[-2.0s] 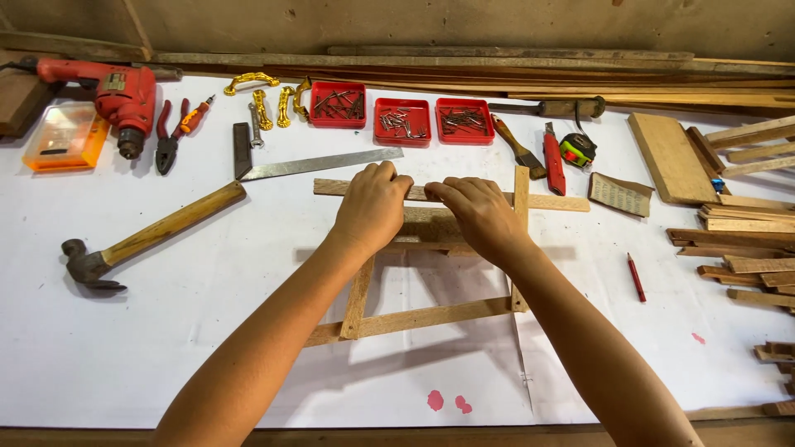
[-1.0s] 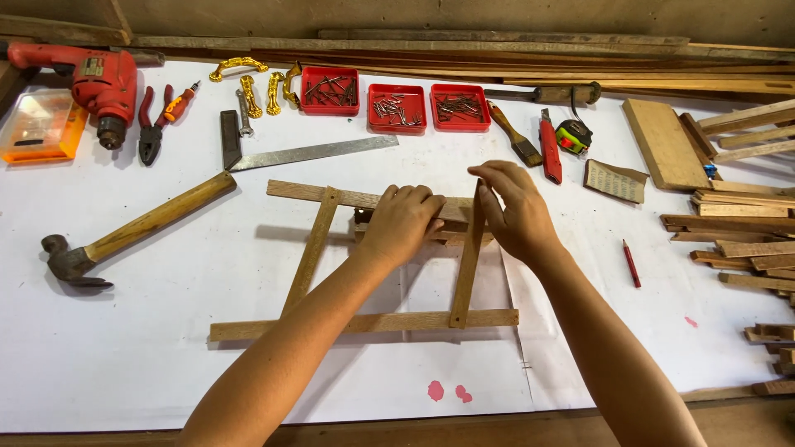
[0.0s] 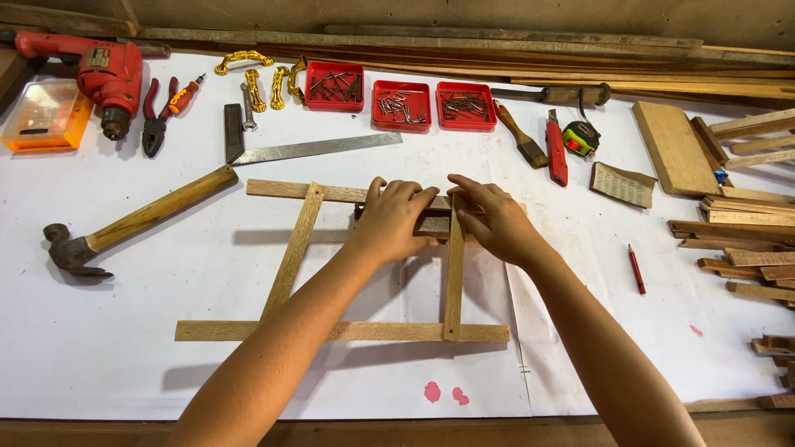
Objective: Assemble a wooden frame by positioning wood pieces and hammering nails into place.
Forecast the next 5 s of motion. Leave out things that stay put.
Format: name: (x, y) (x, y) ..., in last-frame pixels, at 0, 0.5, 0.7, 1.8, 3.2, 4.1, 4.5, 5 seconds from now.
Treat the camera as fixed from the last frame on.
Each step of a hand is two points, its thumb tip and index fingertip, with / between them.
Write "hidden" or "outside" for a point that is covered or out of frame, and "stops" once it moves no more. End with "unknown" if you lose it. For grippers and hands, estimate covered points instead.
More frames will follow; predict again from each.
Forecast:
ladder-shaped wooden frame: (373, 263) (319, 249) (316, 246) (309, 238) (298, 229) (296, 220) (292, 173) (352, 135)
left hand: (435, 245)/(434, 186) (390, 208)/(392, 180) (380, 198)/(382, 179) (398, 199)/(397, 196) (391, 191)/(386, 188) (409, 186)/(393, 193) (413, 205)/(397, 199) (413, 212)/(410, 197)
right hand: (458, 211)/(450, 178) (413, 201)/(404, 170) (423, 193)/(415, 159) (416, 188)/(408, 167) (409, 183)/(398, 162) (426, 201)/(418, 174) (426, 200)/(417, 206) (430, 210)/(421, 211)

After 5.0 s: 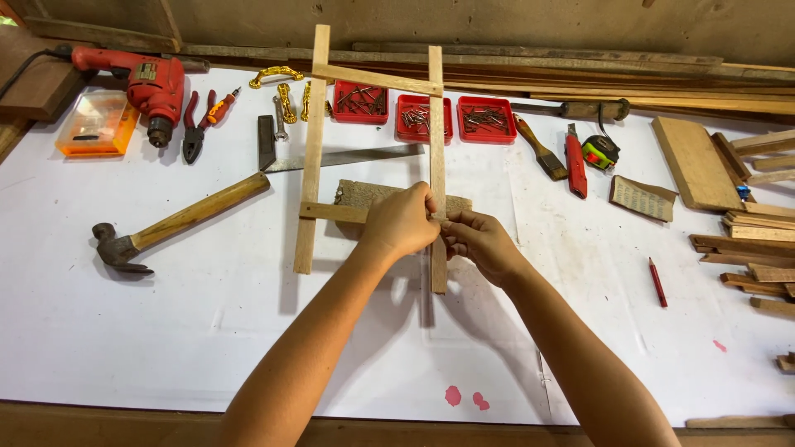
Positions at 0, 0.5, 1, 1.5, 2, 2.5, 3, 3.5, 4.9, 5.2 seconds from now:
ladder-shaped wooden frame: (375, 151) (411, 136) (387, 150) (344, 153) (309, 163) (322, 174) (322, 172) (322, 173) (316, 211) (316, 211)
left hand: (432, 225)/(430, 211) (413, 221)/(431, 191) (403, 248)/(412, 211) (391, 228)/(372, 213) (355, 221)/(349, 205) (363, 228)/(360, 212) (372, 222)/(366, 214) (378, 222)/(371, 216) (492, 128)/(488, 122) (471, 136)/(469, 130)
right hand: (448, 224)/(439, 225) (475, 205)/(464, 206) (458, 214)/(448, 215) (419, 211)/(410, 215) (384, 205)/(382, 206) (386, 218)/(389, 215) (387, 215)/(386, 218) (392, 218)/(391, 218) (526, 121)/(523, 112) (498, 128)/(496, 121)

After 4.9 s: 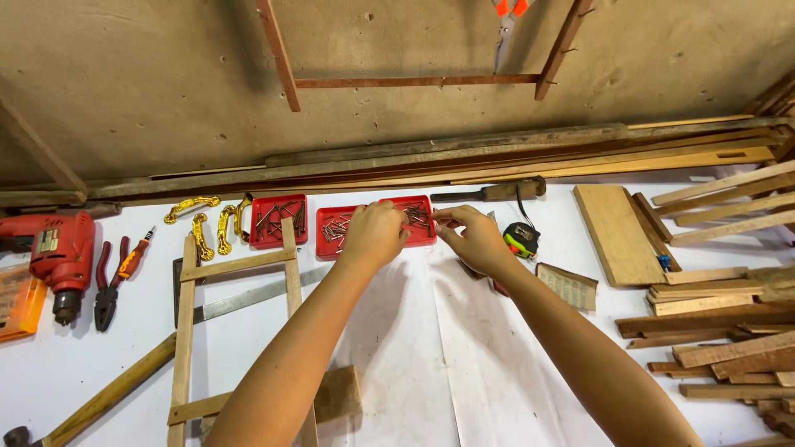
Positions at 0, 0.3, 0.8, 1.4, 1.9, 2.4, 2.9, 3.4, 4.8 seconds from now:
ladder-shaped wooden frame: (241, 332) (241, 332) (241, 332) (241, 332) (241, 332) (241, 332) (241, 332) (241, 332) (243, 313)
small metal nail: hidden hidden hidden hidden hidden hidden hidden (402, 232) (275, 383)
left hand: (407, 234)/(402, 226) (395, 231)/(392, 224) (382, 228)/(382, 221) (382, 220)/(381, 219) (378, 211)/(382, 212) (385, 229)/(383, 228) (391, 222)/(386, 222) (401, 236)/(398, 230) (268, 399)/(272, 376)
right hand: (437, 229)/(434, 215) (420, 222)/(419, 211) (400, 231)/(396, 205) (410, 212)/(401, 206) (399, 220)/(386, 210) (397, 225)/(398, 218) (398, 223)/(405, 220) (411, 240)/(407, 229) (284, 382)/(288, 362)

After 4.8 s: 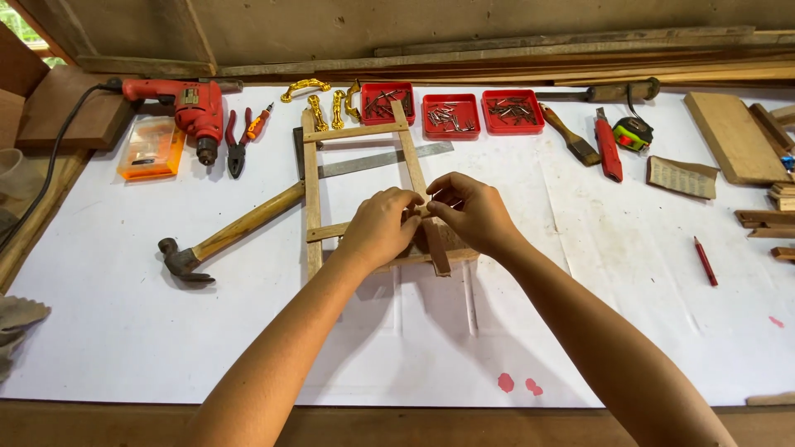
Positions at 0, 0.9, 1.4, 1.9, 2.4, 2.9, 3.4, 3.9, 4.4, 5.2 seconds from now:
claw hammer with wooden handle: (236, 232) (236, 232) (236, 232) (236, 232) (236, 232) (236, 232) (236, 232) (236, 232) (229, 213) (211, 189)
left hand: (415, 220)/(417, 205) (420, 208)/(421, 198) (419, 207)/(421, 199) (425, 212)/(418, 203) (426, 217)/(421, 205) (427, 218)/(419, 206) (406, 210)/(400, 193) (223, 188)/(215, 175) (201, 234)/(186, 218) (179, 215)/(175, 203)
right hand: (431, 205)/(432, 192) (433, 200)/(430, 197) (431, 208)/(426, 198) (430, 209)/(427, 201) (431, 209)/(428, 202) (428, 210)/(425, 203) (414, 197)/(404, 173) (243, 183)/(232, 168) (213, 213)/(199, 199) (205, 192)/(184, 179)

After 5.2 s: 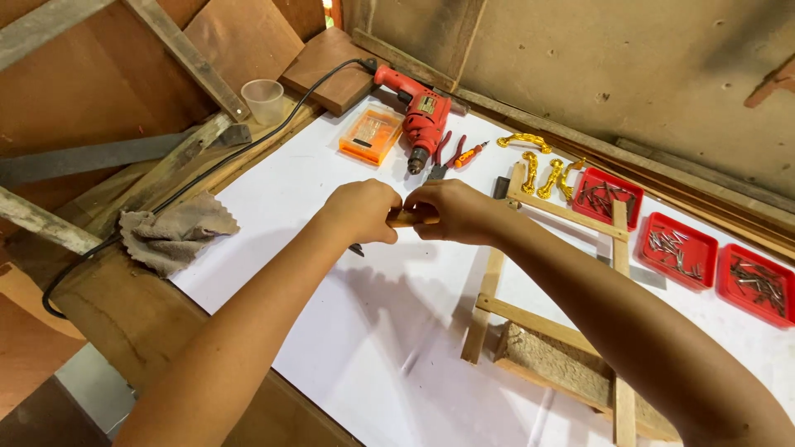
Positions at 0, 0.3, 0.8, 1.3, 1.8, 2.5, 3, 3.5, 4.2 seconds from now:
ladder-shaped wooden frame: (559, 276) (559, 276) (559, 276) (559, 276) (553, 281) (614, 282) (612, 293) (607, 290) (602, 296)
claw hammer with wooden handle: (410, 217) (491, 243) (690, 363) (687, 356) (657, 346) (747, 399) (745, 400) (735, 391) (735, 390)
small metal nail: hidden hidden hidden hidden (635, 381) (706, 417) (703, 425) (697, 412) (701, 408)
left hand: (386, 237)/(387, 222) (470, 265)/(472, 244) (649, 374)/(649, 351) (677, 362)/(659, 350) (629, 391)/(634, 375) (686, 418)/(695, 408) (684, 426)/(695, 417) (679, 413)/(688, 404) (682, 411)/(688, 398)
right hand: (422, 232)/(411, 211) (514, 266)/(502, 239) (672, 377)/(686, 333) (676, 372)/(681, 370) (628, 363)/(638, 354) (700, 392)/(726, 391) (699, 398)/(722, 396) (689, 389)/(713, 393) (692, 385)/(712, 386)

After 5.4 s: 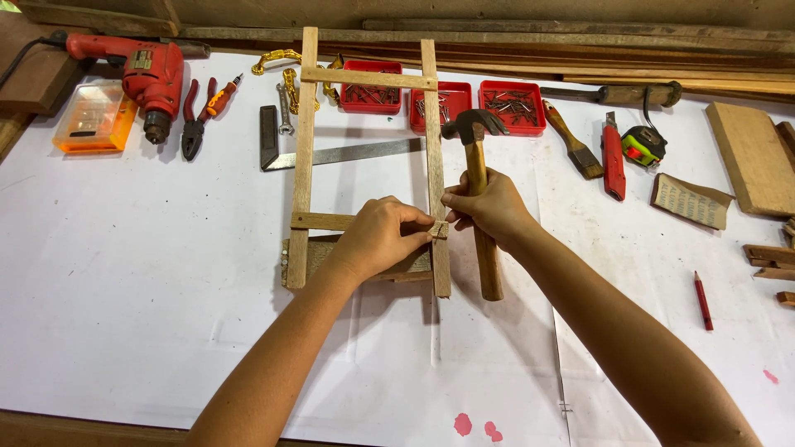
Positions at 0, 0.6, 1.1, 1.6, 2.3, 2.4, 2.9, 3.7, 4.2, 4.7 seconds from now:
ladder-shaped wooden frame: (369, 151) (365, 136) (362, 133) (336, 140) (282, 189) (284, 194) (284, 207) (289, 209) stops
claw hammer with wooden handle: (479, 192) (484, 184) (481, 182) (465, 188) (412, 202) (411, 203) (423, 206) (445, 263) (448, 271) (454, 256)
small metal nail: (439, 227) (436, 223) (436, 214) (421, 222) (375, 242) (373, 242) (375, 251) (383, 254) stops
left hand: (431, 238)/(430, 223) (432, 232)/(429, 218) (430, 221)/(427, 207) (415, 231)/(410, 218) (370, 253)/(366, 241) (369, 252)/(365, 242) (369, 259)/(366, 253) (380, 255)/(370, 253) stops
right hand: (444, 196)/(459, 189) (449, 188)/(467, 183) (447, 180)/(463, 174) (431, 188)/(447, 182) (378, 210)/(395, 199) (377, 213)/(395, 201) (386, 210)/(404, 208) (423, 271)/(422, 237) (426, 281)/(425, 245) (434, 268)/(433, 227)

